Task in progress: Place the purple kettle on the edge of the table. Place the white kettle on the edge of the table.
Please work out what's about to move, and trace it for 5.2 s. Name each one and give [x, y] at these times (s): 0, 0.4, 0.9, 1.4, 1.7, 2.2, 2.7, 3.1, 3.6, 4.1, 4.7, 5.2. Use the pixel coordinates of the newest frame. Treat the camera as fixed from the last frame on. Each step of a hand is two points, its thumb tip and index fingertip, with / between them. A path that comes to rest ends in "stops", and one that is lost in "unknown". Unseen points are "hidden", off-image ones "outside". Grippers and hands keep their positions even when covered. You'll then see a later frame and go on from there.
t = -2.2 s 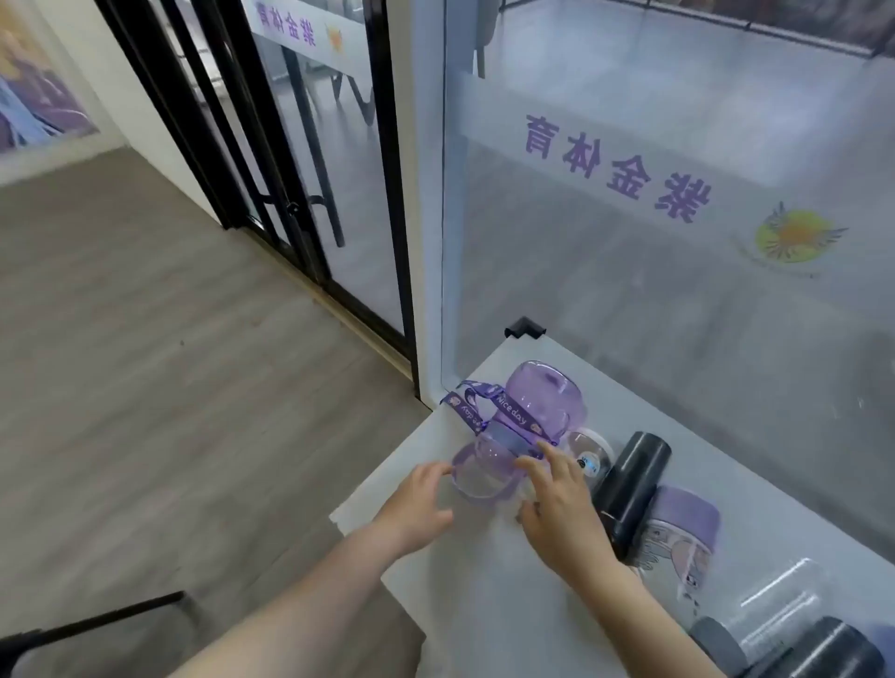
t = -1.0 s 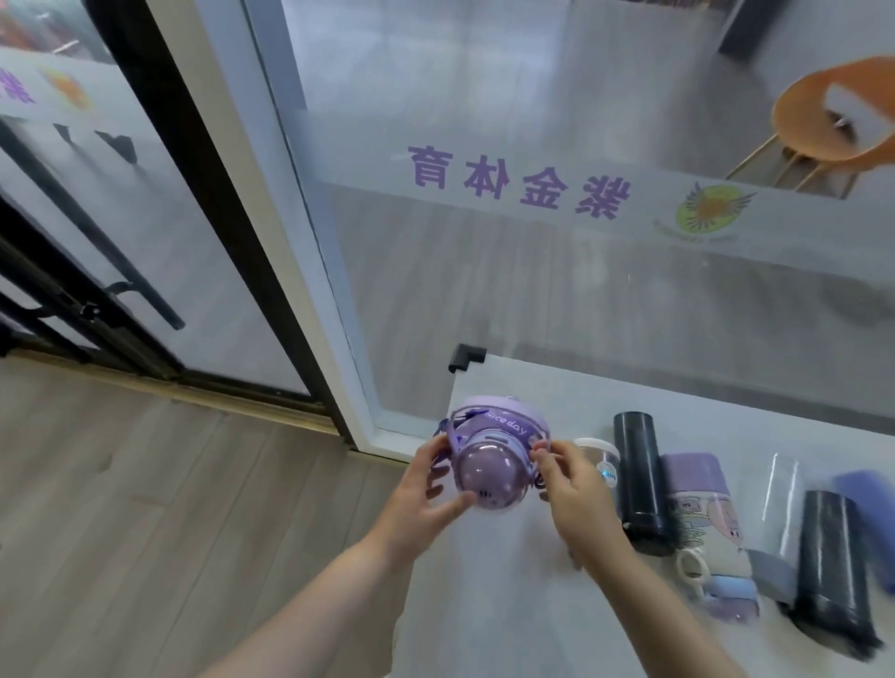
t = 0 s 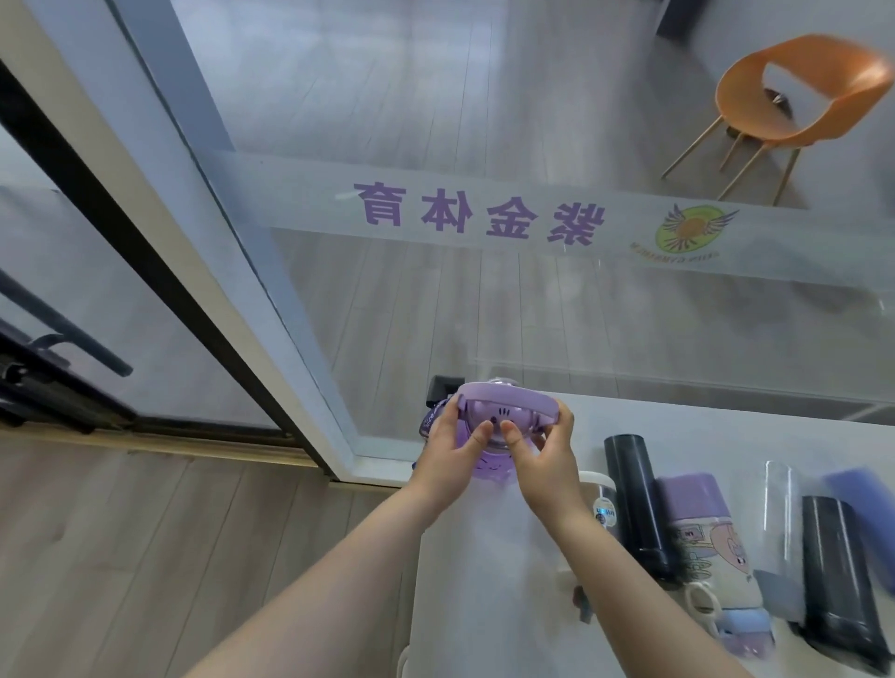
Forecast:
purple bear-shaped kettle with strap: [498, 426] [505, 389] stops
white straw kettle with ring handle: [596, 514] [596, 514] [596, 514] [596, 514] [596, 514] [618, 558] [628, 551] [619, 535] [592, 485] [593, 532] [591, 441] [581, 396]
left hand: [495, 420]/[474, 393] [506, 378]/[482, 357] [508, 379]/[483, 356] [492, 476]/[478, 441] [559, 556]/[546, 526] [590, 575]/[574, 546] [522, 603]/[500, 550] [509, 598]/[489, 552] stops
right hand: [505, 422]/[536, 396] [516, 378]/[542, 360] [519, 376]/[550, 353] [600, 511]/[611, 469] [617, 581]/[621, 531] [625, 601]/[618, 560] [664, 525]/[644, 527] [659, 493]/[640, 484] [635, 450]/[604, 440] [610, 500]/[597, 491] [620, 408]/[610, 416] [619, 362]/[614, 366]

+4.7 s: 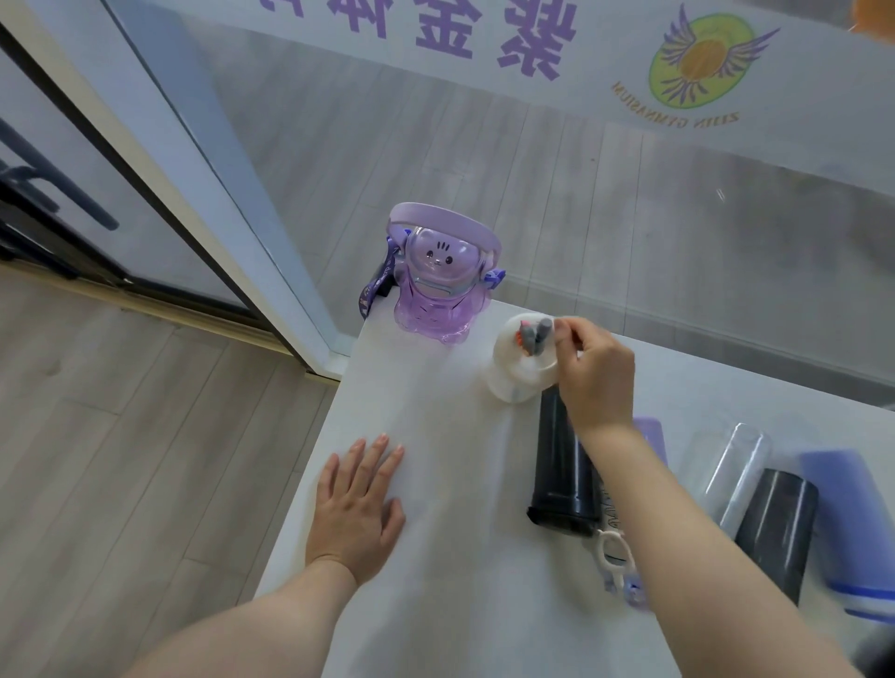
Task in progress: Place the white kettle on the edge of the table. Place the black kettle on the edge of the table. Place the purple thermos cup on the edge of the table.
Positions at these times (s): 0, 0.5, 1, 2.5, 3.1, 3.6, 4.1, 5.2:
white straw kettle with ring handle: [524, 358] [532, 308] stops
black flip-lid kettle: [564, 461] [564, 461] [564, 461] [609, 378] [636, 315] stops
purple cartoon thermos cup: [625, 524] [625, 524] [625, 524] [625, 524] [625, 524] [625, 524] [625, 524] [655, 525]
left hand: [392, 503]/[397, 451] [393, 503]/[396, 453] [392, 502]/[396, 453] [392, 501]/[396, 452] [392, 500]/[396, 451] [392, 500]/[396, 451] [436, 509]/[421, 461] [700, 532]/[641, 457]
right hand: [565, 324]/[555, 333] [583, 271]/[580, 278] [599, 460]/[562, 443] [580, 403]/[617, 378] [613, 337]/[649, 311] [610, 346]/[644, 306] [638, 520]/[664, 481] [723, 540]/[661, 575]

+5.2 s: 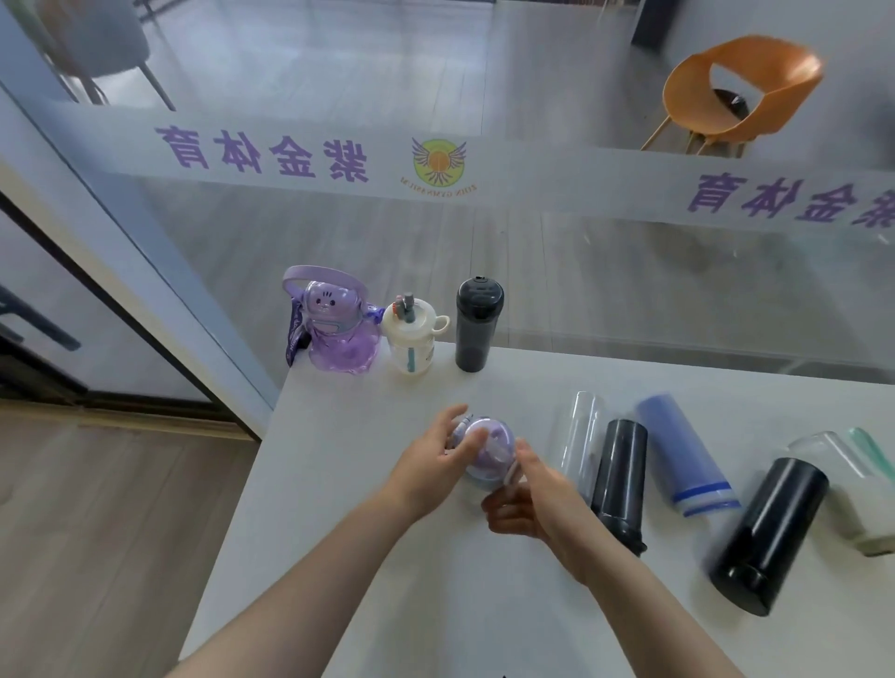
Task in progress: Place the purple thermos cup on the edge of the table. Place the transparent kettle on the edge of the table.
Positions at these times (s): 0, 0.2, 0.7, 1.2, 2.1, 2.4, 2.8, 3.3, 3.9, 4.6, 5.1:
purple cartoon thermos cup: [485, 450] [494, 462] [492, 457] [521, 383] [537, 325] stops
transparent bottle with gray cap: [578, 443] [578, 443] [578, 443] [578, 443] [578, 443] [578, 443] [578, 443] [570, 454] [650, 420] [605, 344] [595, 326]
left hand: [487, 430]/[473, 407] [499, 434]/[487, 425] [445, 442]/[439, 425] [412, 473]/[405, 451] [404, 481]/[407, 447] [404, 482]/[406, 448] [403, 483]/[406, 450] [404, 483]/[405, 450] [486, 488]/[476, 451] [505, 485]/[490, 454] [504, 484]/[490, 453]
right hand: [516, 440]/[491, 482] [494, 474]/[512, 461] [467, 480]/[512, 429] [493, 400]/[538, 359] [515, 323]/[566, 299] [534, 364]/[573, 331] [598, 470]/[548, 431] [575, 504]/[555, 453] [629, 439]/[641, 409] [592, 357]/[611, 333] [586, 367]/[614, 329]

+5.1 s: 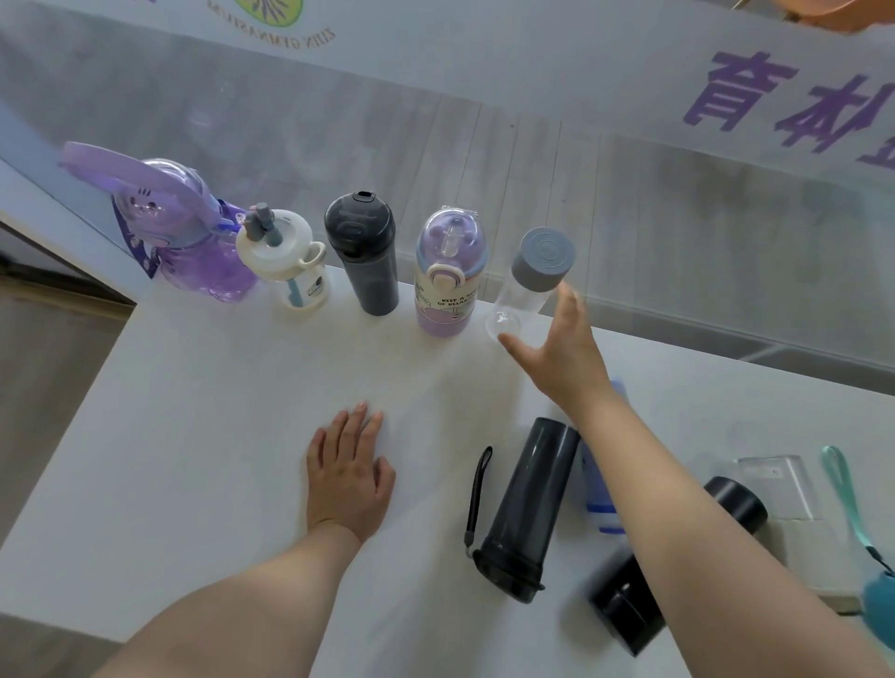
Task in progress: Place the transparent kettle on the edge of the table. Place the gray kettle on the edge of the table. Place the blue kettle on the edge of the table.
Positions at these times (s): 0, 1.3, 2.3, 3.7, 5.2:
dark gray kettle with wrist strap: [529, 507] [538, 449] [588, 345] [604, 308] [604, 308]
blue kettle with striped lid: [604, 482] [604, 482] [604, 482] [633, 437] [681, 440]
left hand: [378, 462]/[375, 420] [379, 463]/[375, 418] [378, 462]/[374, 418] [379, 463]/[374, 420] [477, 499]/[464, 446]
right hand: [504, 336]/[557, 289] [534, 476]/[561, 418] [540, 375]/[574, 349] [594, 484]/[674, 433] [664, 446]/[718, 391]

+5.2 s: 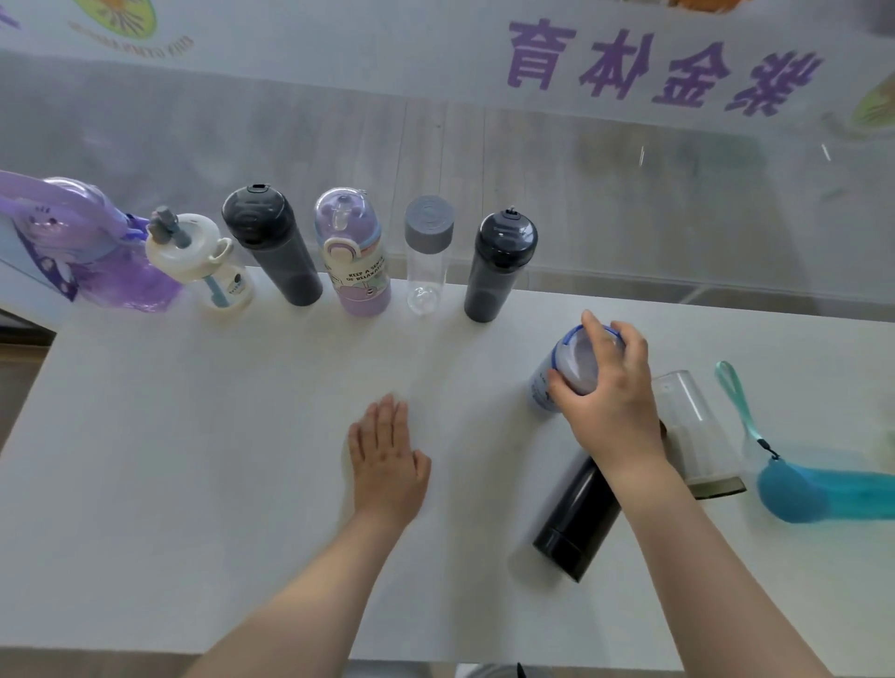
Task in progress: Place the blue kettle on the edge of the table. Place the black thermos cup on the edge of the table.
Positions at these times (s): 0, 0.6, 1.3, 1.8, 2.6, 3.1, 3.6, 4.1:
blue kettle with striped lid: [575, 366] [582, 296] [561, 271] stops
tall black thermos cup: [592, 506] [592, 506] [592, 506] [592, 506] [592, 506] [598, 485] [649, 435] [659, 436]
left hand: [413, 456]/[399, 412] [459, 451]/[449, 409] stops
right hand: [554, 370]/[589, 314] [564, 296]/[597, 244] [547, 273]/[579, 221] [612, 327]/[621, 288] [638, 505]/[592, 454] [617, 502]/[615, 445] [622, 477]/[633, 439] [615, 486]/[641, 429]

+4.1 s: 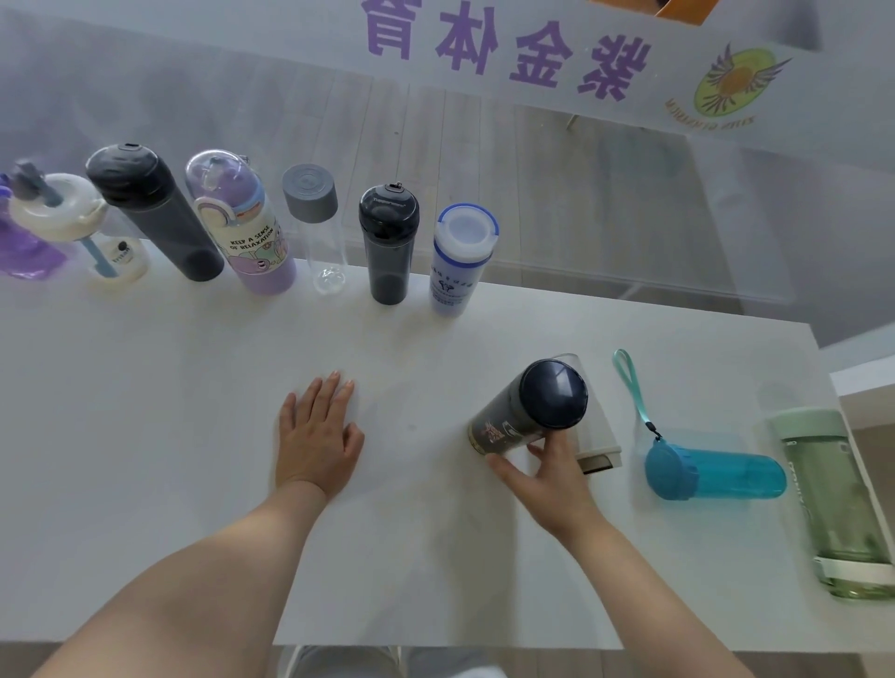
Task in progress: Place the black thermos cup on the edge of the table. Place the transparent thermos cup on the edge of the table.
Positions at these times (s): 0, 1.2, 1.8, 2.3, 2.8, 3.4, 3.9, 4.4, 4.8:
tall black thermos cup: [530, 407] [525, 260] [536, 251] stops
transparent thermos cup with gray-green sleeve and lid: [593, 426] [593, 426] [593, 426] [593, 426] [593, 426] [593, 426] [515, 426] [657, 394] [679, 364]
left hand: [348, 427]/[345, 389] [347, 428]/[347, 390] [346, 429]/[346, 390] [348, 428]/[346, 390] [349, 430]/[347, 391] [358, 429]/[347, 389] [384, 446]/[371, 410] [489, 449]/[475, 413] [488, 446]/[472, 407]
right hand: [488, 457]/[519, 403] [496, 290]/[523, 260] [506, 280]/[532, 255] [504, 293]/[540, 263] [505, 278]/[532, 264] [507, 450]/[451, 406] [499, 473]/[497, 404] [592, 416]/[621, 388] [610, 386]/[658, 383]

